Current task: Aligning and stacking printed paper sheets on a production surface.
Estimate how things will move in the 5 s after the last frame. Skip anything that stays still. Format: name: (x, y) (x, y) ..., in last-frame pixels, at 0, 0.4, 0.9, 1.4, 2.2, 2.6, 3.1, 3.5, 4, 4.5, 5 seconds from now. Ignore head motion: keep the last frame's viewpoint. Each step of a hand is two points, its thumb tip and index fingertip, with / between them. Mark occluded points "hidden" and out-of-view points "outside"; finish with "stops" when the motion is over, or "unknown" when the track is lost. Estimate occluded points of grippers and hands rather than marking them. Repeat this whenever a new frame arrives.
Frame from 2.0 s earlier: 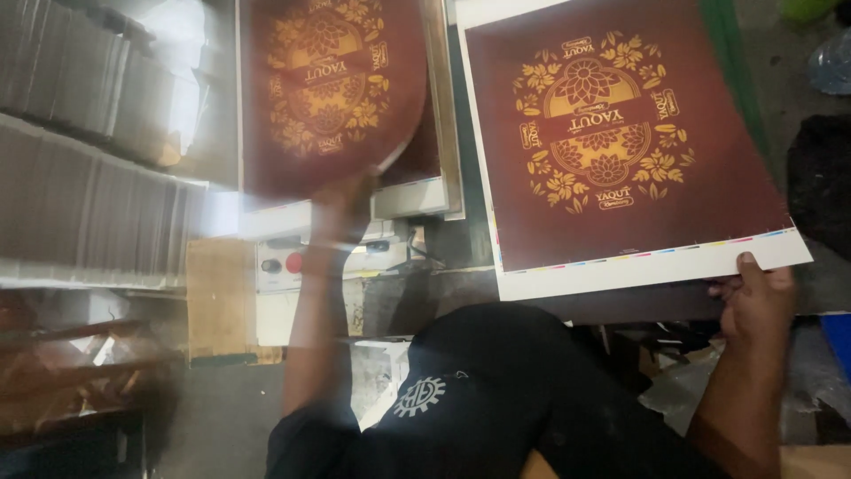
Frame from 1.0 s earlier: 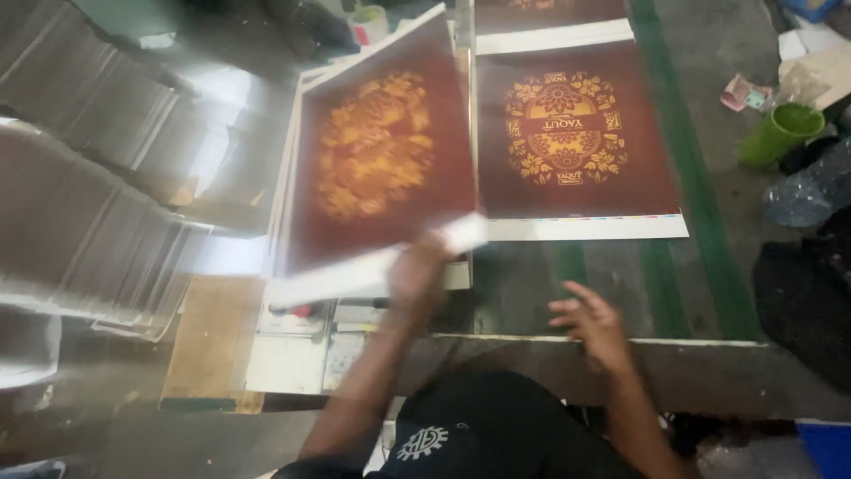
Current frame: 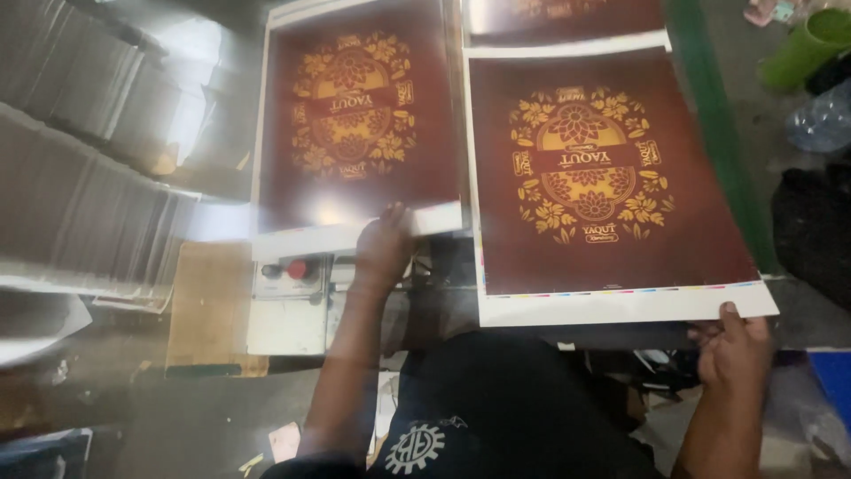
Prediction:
maroon and gold printed sheet: (588, 165) (588, 160) (576, 82) (580, 25) hidden hidden hidden hidden hidden hidden hidden
maroon and gold printed sheet: (351, 106) (368, 115) (355, 113) (439, 110) (601, 150) (592, 129) (592, 42) (592, 42) (592, 42) hidden hidden
maroon and gold printed sheet: hidden hidden hidden (289, 109) (348, 89) (357, 90) (379, 116) (431, 142) (561, 132) (588, 150) (585, 99)
maroon and gold printed sheet: hidden hidden hidden hidden hidden hidden hidden (299, 52) (299, 52) (345, 89) (372, 113)
left hand: (412, 235)/(406, 215) (394, 204)/(388, 211) (390, 224)/(392, 216) (511, 280)/(506, 256) (401, 218)/(391, 206) (373, 203)/(376, 197) (435, 239)/(432, 234) (525, 287)/(519, 276) (421, 227)/(406, 186) (382, 189)/(383, 181) (423, 227)/(424, 226)
right hand: (724, 302)/(727, 290) (717, 291)/(721, 279) (687, 201)/(702, 193) (530, 251)/(516, 249) (722, 295)/(723, 278) (680, 268)/(687, 254) (631, 224)/(643, 211) (529, 266)/(514, 268) (678, 263)/(683, 249) (704, 286)/(707, 273) (673, 222)/(670, 215)

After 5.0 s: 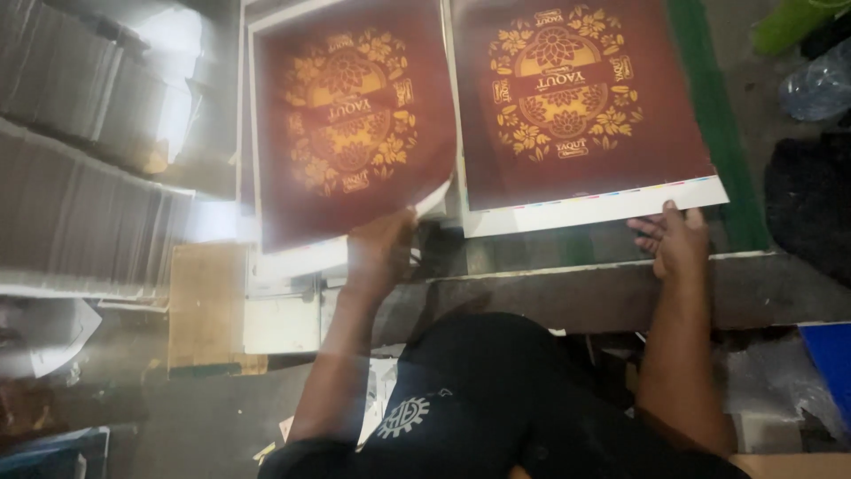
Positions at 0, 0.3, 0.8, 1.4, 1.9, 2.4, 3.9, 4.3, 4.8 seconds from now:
maroon and gold printed sheet: (561, 84) (561, 37) (561, 37) hidden hidden hidden hidden hidden hidden
maroon and gold printed sheet: (346, 112) (371, 132) (439, 137) (572, 144) (566, 114) (559, 57) hidden hidden hidden
maroon and gold printed sheet: hidden (265, 105) (265, 105) (327, 87) (334, 96) (378, 129) (560, 133) (538, 63) (538, 63)
maroon and gold printed sheet: hidden hidden hidden hidden hidden (260, 114) (320, 85) (342, 113) (394, 140)
left hand: (410, 222)/(411, 221) (479, 260)/(467, 258) (455, 217)/(445, 220) (405, 214)/(396, 192) (388, 205)/(390, 196) (486, 260)/(473, 254) (368, 187)/(371, 186) (425, 219)/(419, 217) (528, 279)/(516, 263)
right hand: (668, 203)/(666, 196) (572, 248)/(571, 229) (593, 239)/(591, 223) (723, 271)/(725, 255) (700, 232)/(705, 217) (595, 247)/(597, 228) (712, 257)/(712, 244) (679, 216)/(690, 199) (535, 257)/(524, 261)

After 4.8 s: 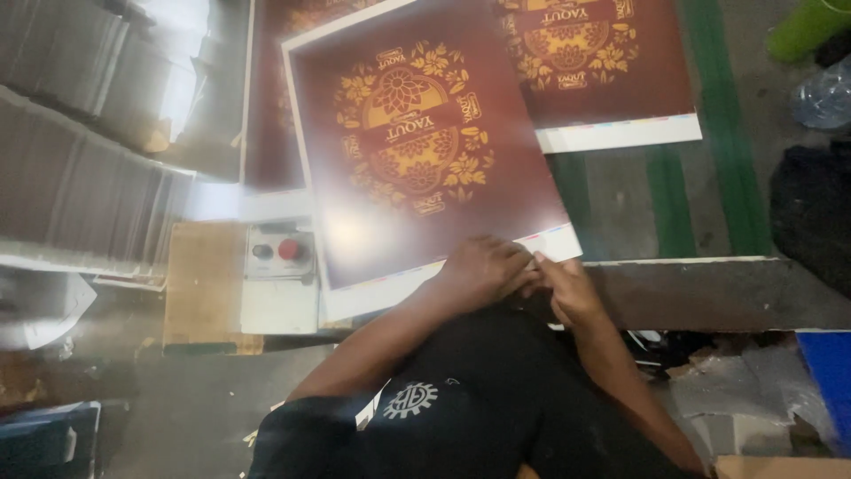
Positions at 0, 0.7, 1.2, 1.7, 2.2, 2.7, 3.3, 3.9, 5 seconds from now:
maroon and gold printed sheet: (410, 130) (570, 130) (580, 138) (569, 77) (580, 9) (580, 9) hidden hidden hidden
maroon and gold printed sheet: (270, 87) (270, 87) (333, 72) (333, 76) (385, 102) (458, 121) (585, 134) (576, 75) outside
maroon and gold printed sheet: hidden hidden hidden hidden (268, 106) (268, 106) (268, 106) (331, 83) (445, 116)
left hand: (533, 277)/(522, 262) (419, 214)/(404, 175) (377, 172)/(383, 164) (396, 194)/(391, 191) (498, 235)/(490, 229) (462, 218)/(459, 210) (428, 233)/(408, 187) (410, 214)/(400, 214) (471, 243)/(466, 223)
right hand: (539, 256)/(528, 260) (707, 264)/(714, 248) (719, 274)/(723, 260) (684, 204)/(688, 192) (549, 250)/(538, 228) (610, 240)/(610, 225) (732, 272)/(735, 254) (694, 191)/(698, 177) (597, 237)/(594, 223)

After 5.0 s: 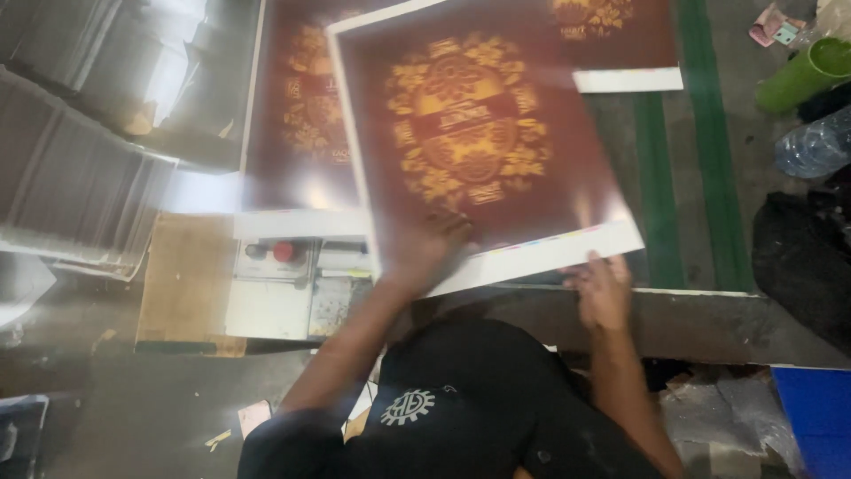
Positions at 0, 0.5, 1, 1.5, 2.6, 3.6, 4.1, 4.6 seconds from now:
maroon and gold printed sheet: (465, 122) (596, 145) (587, 109) (577, 41) (577, 41) hidden hidden hidden
maroon and gold printed sheet: (306, 93) (306, 93) (349, 87) (341, 104) (570, 150) (577, 34) outside outside
maroon and gold printed sheet: hidden hidden hidden hidden (348, 71) (346, 59) (345, 59) (420, 97)
left hand: (472, 249)/(468, 229) (412, 234)/(404, 200) (396, 217)/(397, 208) (433, 237)/(433, 226) (438, 236)/(422, 192) (403, 207)/(409, 191) (391, 192)/(394, 184) (495, 257)/(492, 231)
right hand: (592, 253)/(590, 239) (712, 290)/(713, 278) (683, 240)/(686, 226) (579, 238)/(580, 223) (683, 290)/(691, 283) (668, 145)/(671, 140) (611, 178)/(616, 166) (534, 234)/(527, 227)

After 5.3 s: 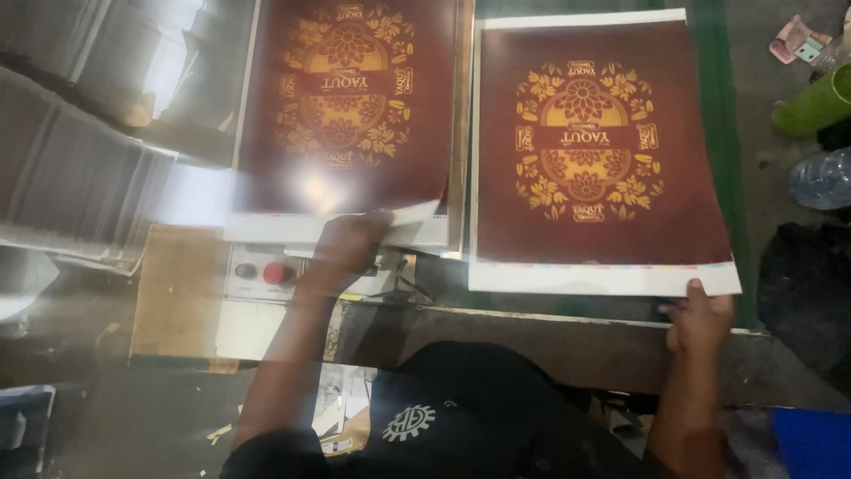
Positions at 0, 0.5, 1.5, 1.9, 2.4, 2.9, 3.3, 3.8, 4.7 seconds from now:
maroon and gold printed sheet: (585, 141) (578, 59) outside hidden hidden hidden hidden hidden hidden
maroon and gold printed sheet: (346, 87) (348, 88) (542, 125) (594, 154) (583, 82) (627, 26) (627, 26) hidden hidden
maroon and gold printed sheet: hidden hidden (348, 79) (354, 89) (353, 85) (424, 123) (501, 142) (602, 161) (668, 58)
maroon and gold printed sheet: hidden hidden hidden hidden hidden (325, 112) (325, 112) (325, 112) (357, 91)
left hand: (381, 234)/(390, 224) (371, 225)/(379, 212) (414, 225)/(414, 196) (392, 231)/(386, 223) (375, 204)/(375, 204) (507, 278)/(508, 265) (445, 243)/(447, 237) (407, 234)/(397, 196) (380, 208)/(378, 197)
right hand: (696, 280)/(703, 267) (675, 172)/(674, 166) (654, 264)/(660, 253) (695, 291)/(697, 278) (665, 205)/(662, 202) (526, 271)/(517, 257) (624, 261)/(627, 248) (699, 300)/(700, 285) (656, 255)/(668, 239)

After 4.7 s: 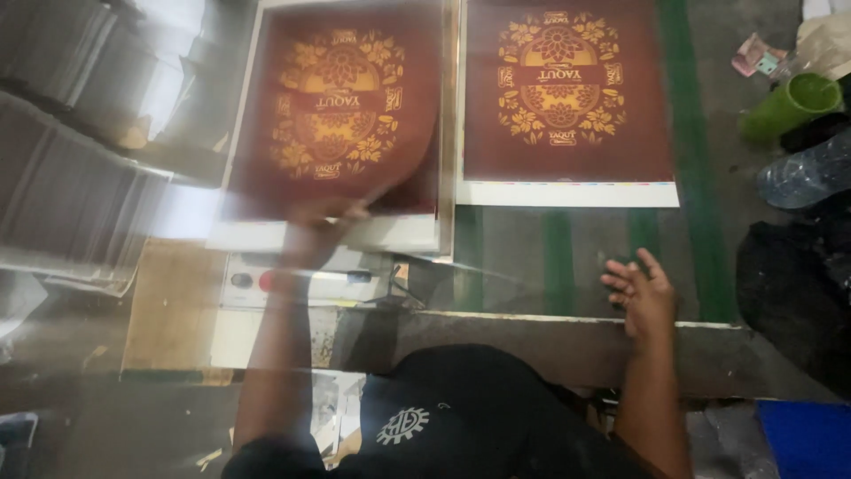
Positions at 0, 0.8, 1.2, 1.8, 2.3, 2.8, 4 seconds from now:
maroon and gold printed sheet: (338, 104) (499, 150) (572, 180) (570, 118) (583, 64) (583, 64) hidden
maroon and gold printed sheet: hidden (342, 99) (342, 99) (352, 109) (387, 135) (467, 154) (573, 105)
maroon and gold printed sheet: hidden hidden hidden hidden (271, 129) (271, 129) (360, 98)
left hand: (367, 222)/(366, 212) (431, 240)/(427, 221) (399, 241)/(385, 209) (386, 226)/(385, 226) (439, 257)/(437, 241) (446, 248)/(446, 235) (379, 205)/(380, 201)
right hand: (635, 264)/(646, 249) (602, 277)/(607, 264) (676, 321)/(683, 305) (658, 223)/(659, 212) (554, 271)/(556, 254) (581, 277)/(580, 267) (648, 226)/(647, 221)

